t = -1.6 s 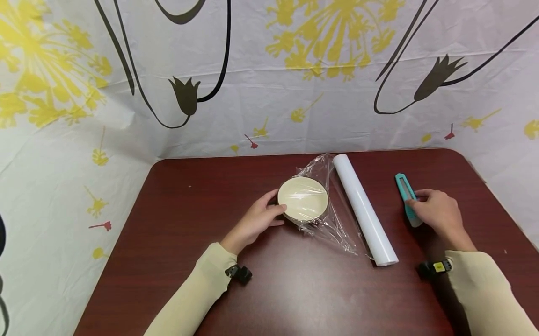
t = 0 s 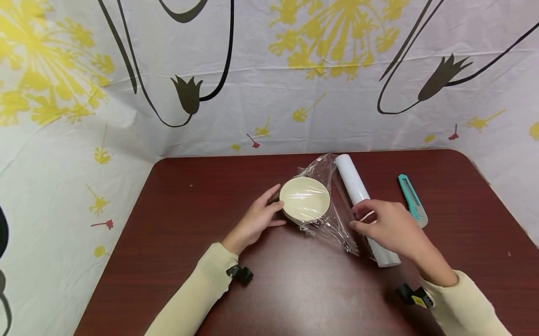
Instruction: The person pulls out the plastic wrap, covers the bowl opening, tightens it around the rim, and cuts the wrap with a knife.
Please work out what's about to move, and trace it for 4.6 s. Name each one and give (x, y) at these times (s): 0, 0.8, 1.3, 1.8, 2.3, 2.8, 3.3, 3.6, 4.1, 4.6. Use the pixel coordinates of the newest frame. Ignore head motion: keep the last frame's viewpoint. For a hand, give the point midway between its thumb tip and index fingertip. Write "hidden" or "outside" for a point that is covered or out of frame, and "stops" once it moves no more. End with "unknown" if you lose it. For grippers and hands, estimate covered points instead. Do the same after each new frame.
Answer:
right hand: (356, 218) (342, 231) (345, 230) (342, 222) (340, 220) (333, 214) (327, 215) (330, 213) (324, 218) (323, 213)

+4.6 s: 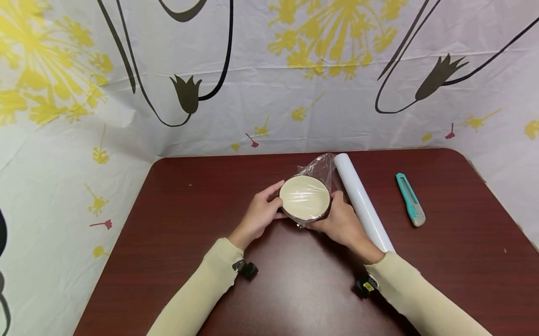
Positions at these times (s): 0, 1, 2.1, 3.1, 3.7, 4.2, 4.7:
right hand: (323, 212) (332, 212) (338, 204) (329, 173) (324, 181) (323, 187) (325, 180)

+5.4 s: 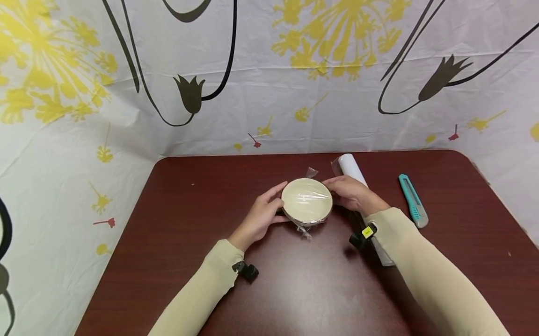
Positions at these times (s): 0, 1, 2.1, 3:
left hand: (290, 192) (291, 193) (290, 193) (297, 203)
right hand: (322, 188) (320, 176) (323, 179) (321, 185)

